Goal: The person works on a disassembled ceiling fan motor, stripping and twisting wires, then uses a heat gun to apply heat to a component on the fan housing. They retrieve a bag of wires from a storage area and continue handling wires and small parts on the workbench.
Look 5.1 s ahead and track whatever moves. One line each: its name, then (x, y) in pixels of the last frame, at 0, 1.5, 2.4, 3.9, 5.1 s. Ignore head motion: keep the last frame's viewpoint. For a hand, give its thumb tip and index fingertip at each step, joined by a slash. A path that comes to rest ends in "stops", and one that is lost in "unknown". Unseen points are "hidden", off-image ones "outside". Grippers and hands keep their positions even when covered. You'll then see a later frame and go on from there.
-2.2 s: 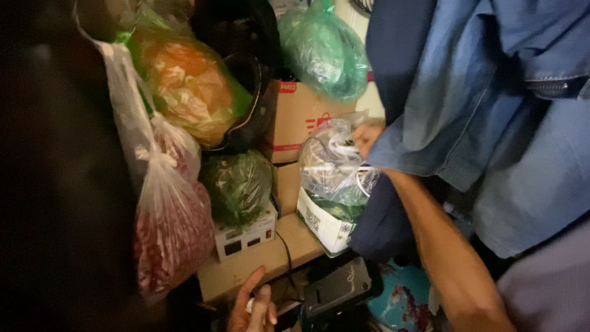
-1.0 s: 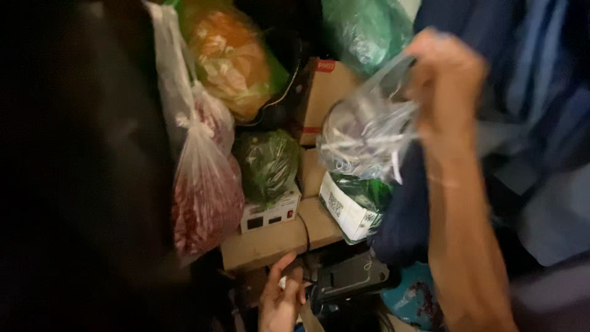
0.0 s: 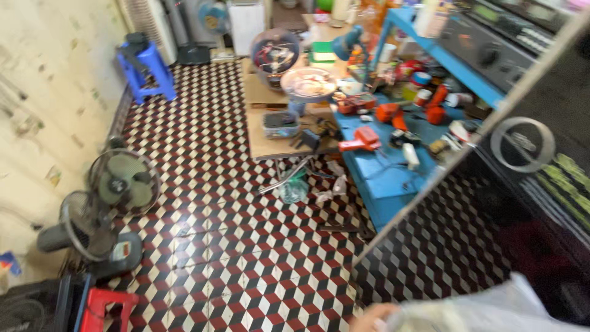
clear plastic bag of wires: (470, 315) (273, 124) (271, 130) (273, 120) (273, 120)
black power cord: hidden hidden (261, 143) (269, 121) (250, 117)
left hand: (379, 300)/(384, 295) (255, 112)/(256, 120) (249, 109)/(254, 116) (249, 107)/(251, 108) (246, 105)/(249, 111)

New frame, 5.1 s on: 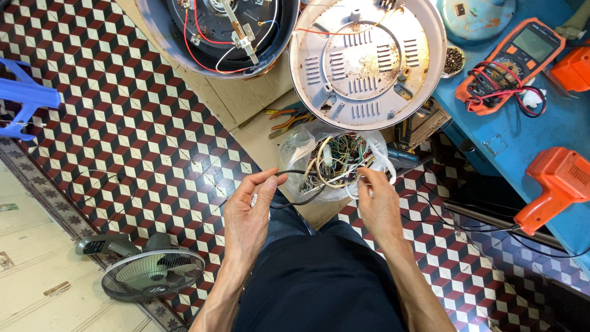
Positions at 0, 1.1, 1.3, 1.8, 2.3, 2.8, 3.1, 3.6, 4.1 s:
black power cord: (300, 199) (316, 186) (329, 165) (478, 119) (473, 51) (478, 44) (487, 65) outside outside
small white part: (254, 199) (268, 200) (300, 217) (300, 187) (299, 164) hidden hidden hidden hidden
left hand: (272, 181)/(277, 173) (296, 188)/(303, 172) (322, 205)/(330, 189) (324, 161)/(320, 158) (320, 160)/(311, 122) (333, 149)/(334, 140) (328, 149)/(327, 146) (319, 154)/(315, 151) (314, 160)/(308, 153)
right hand: (361, 183)/(360, 167) (336, 202)/(338, 164) (319, 188)/(320, 176) (432, 107)/(402, 100) (437, 37)/(402, 34) (493, 12)/(446, 11) (511, 32)/(462, 26) outside outside

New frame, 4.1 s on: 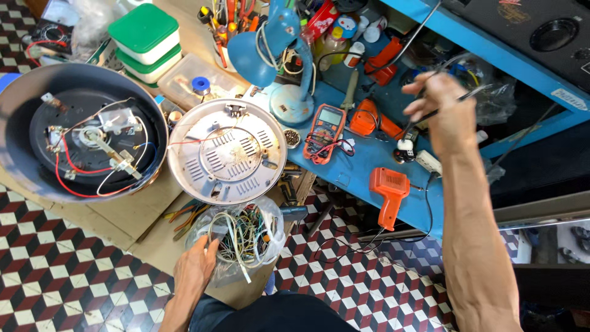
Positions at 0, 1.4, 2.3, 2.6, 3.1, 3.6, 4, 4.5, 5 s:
clear plastic bag of wires: (238, 236) (252, 229) (258, 230) stops
black power cord: (447, 92) (356, 156) stops
left hand: (215, 242)/(209, 239) (216, 242)/(213, 240) (273, 262)/(253, 244) (267, 273)/(248, 242) (251, 265)/(234, 243) (248, 264)/(243, 257) (248, 271)/(237, 253) (241, 271)/(235, 265) (244, 286)/(241, 282)
right hand: (429, 80)/(415, 82) (287, 224)/(285, 209) (294, 227)/(291, 222) (306, 220)/(303, 207) (292, 242)/(286, 237) (283, 263)/(283, 259) (279, 265)/(286, 256) (281, 222)/(278, 228) (260, 240)/(264, 237)

